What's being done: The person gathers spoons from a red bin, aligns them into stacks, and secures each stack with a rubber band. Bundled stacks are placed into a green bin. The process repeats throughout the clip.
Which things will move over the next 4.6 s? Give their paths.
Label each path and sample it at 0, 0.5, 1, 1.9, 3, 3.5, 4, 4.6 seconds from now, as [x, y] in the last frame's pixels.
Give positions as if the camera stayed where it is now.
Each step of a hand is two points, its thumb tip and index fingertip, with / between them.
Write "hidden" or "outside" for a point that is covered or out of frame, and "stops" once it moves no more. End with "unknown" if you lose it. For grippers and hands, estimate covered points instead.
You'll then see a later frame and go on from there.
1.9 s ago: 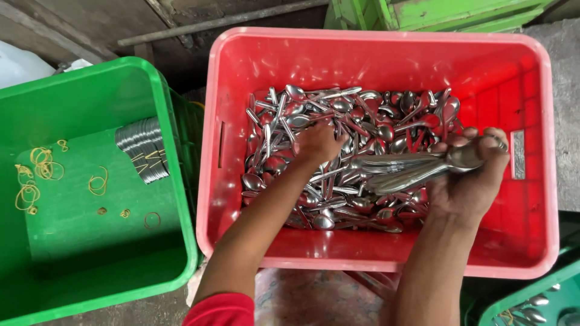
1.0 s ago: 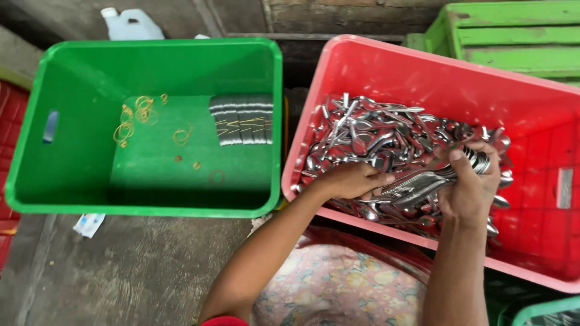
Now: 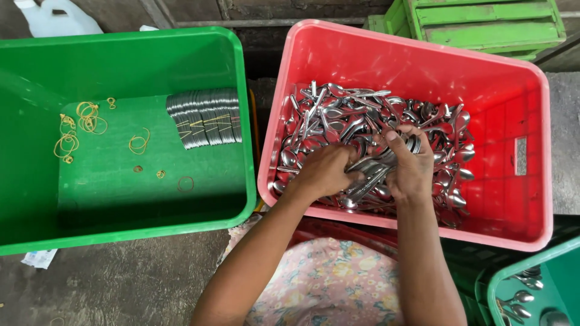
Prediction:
stack of metal spoons: [378, 167] [378, 169] [375, 169] [384, 164] [389, 160] [387, 154] [378, 155] [372, 156]
left hand: [357, 178]/[354, 167] [360, 179]/[354, 171] [355, 179]/[350, 175] [363, 176]/[359, 170] [375, 184]/[364, 187] [376, 179]/[378, 178] [368, 178]/[366, 174] [368, 179]/[358, 174]
right hand: [392, 134]/[403, 128] [396, 134]/[403, 128] [390, 135]/[396, 126] [411, 130]/[413, 128] [408, 131]/[411, 127] [428, 130]/[410, 118] [407, 131]/[401, 121] [402, 131]/[396, 126]

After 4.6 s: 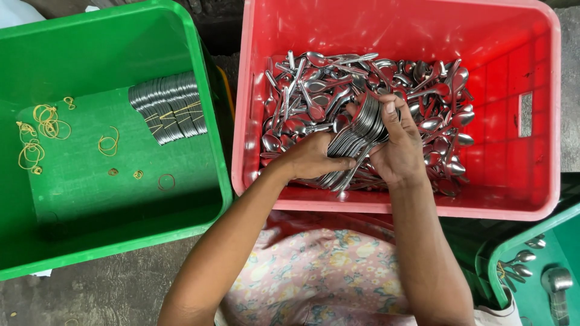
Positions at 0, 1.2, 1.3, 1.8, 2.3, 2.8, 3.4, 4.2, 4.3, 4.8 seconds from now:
stack of metal spoons: [359, 134] [377, 129] [375, 133] [332, 142] [344, 152] [335, 154] [104, 191] outside outside [293, 98]
yellow rubber band: [138, 175] [138, 175] [138, 175] [138, 175] [138, 175] [138, 175] [138, 175] [118, 170] [104, 162] [242, 143]
left hand: [356, 162]/[346, 155] [363, 165]/[356, 138] [359, 157]/[352, 150] [316, 152]/[300, 152] [366, 108]/[368, 92] [353, 148]/[353, 161] [70, 174]/[111, 201] outside/[20, 215] outside/[25, 208] [303, 104]/[307, 99]
right hand: [390, 103]/[384, 98] [384, 106]/[402, 91] [388, 108]/[406, 92] [341, 162]/[341, 125] [333, 155]/[328, 160] [335, 188]/[321, 190] [150, 191]/[131, 199] [125, 164]/[118, 166] [107, 156]/[86, 145] [339, 102]/[343, 78]

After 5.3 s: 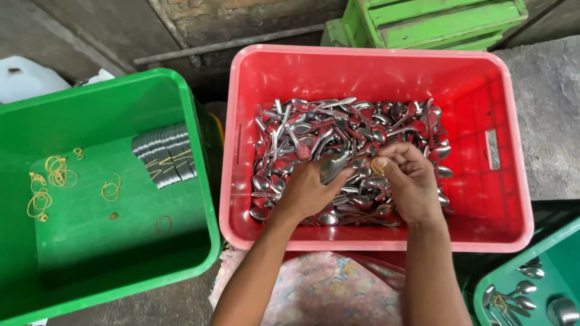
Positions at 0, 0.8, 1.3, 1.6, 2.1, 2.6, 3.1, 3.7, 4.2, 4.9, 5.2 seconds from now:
stack of metal spoons: [333, 169] [297, 160] [309, 168] [292, 166] [284, 165] [285, 160] [307, 167] [334, 182] [313, 170] [296, 167] [293, 167]
yellow rubber band: [379, 166] hidden hidden hidden hidden [329, 163] [338, 172] [365, 177] [357, 191] [316, 199] [314, 198]
left hand: [350, 175]/[343, 175] [318, 156]/[318, 169] [325, 168]/[326, 171] [308, 151]/[313, 163] [293, 145]/[306, 153] [302, 154]/[308, 164] [320, 171]/[316, 179] [349, 188]/[343, 194] [335, 166]/[332, 187] [304, 140]/[321, 153] [300, 141]/[317, 151]
right hand: [375, 160]/[380, 151] [408, 173]/[410, 171] [360, 158]/[352, 149] [342, 197]/[344, 197] [343, 211]/[349, 210] [327, 169]/[330, 164] [352, 176]/[353, 186] [353, 180]/[350, 152] [337, 211]/[332, 160] [312, 201]/[315, 211] [307, 200]/[311, 208]

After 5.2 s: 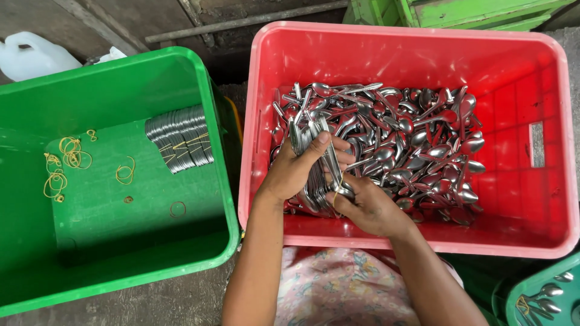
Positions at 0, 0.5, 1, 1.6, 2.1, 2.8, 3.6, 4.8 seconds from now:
stack of metal spoons: [316, 161] [317, 165] [333, 166] [352, 154] [345, 149] [344, 152] [342, 161] [383, 187]
yellow rubber band: [336, 195] [337, 193] [343, 216] [349, 204] [355, 187] [361, 191] [376, 200] [405, 183]
left hand: [327, 133]/[343, 144] [327, 129]/[348, 138] [351, 137]/[364, 155] [369, 170]/[368, 175] [356, 145]/[358, 167] [361, 153]/[371, 158] [357, 153]/[369, 173] [402, 195]/[407, 174]
right hand: [330, 197]/[333, 205] [330, 193]/[318, 189] [315, 222]/[310, 214] [327, 205]/[329, 189] [339, 176]/[335, 197] [351, 166]/[340, 187] [363, 212]/[357, 213] [379, 181]/[372, 176]

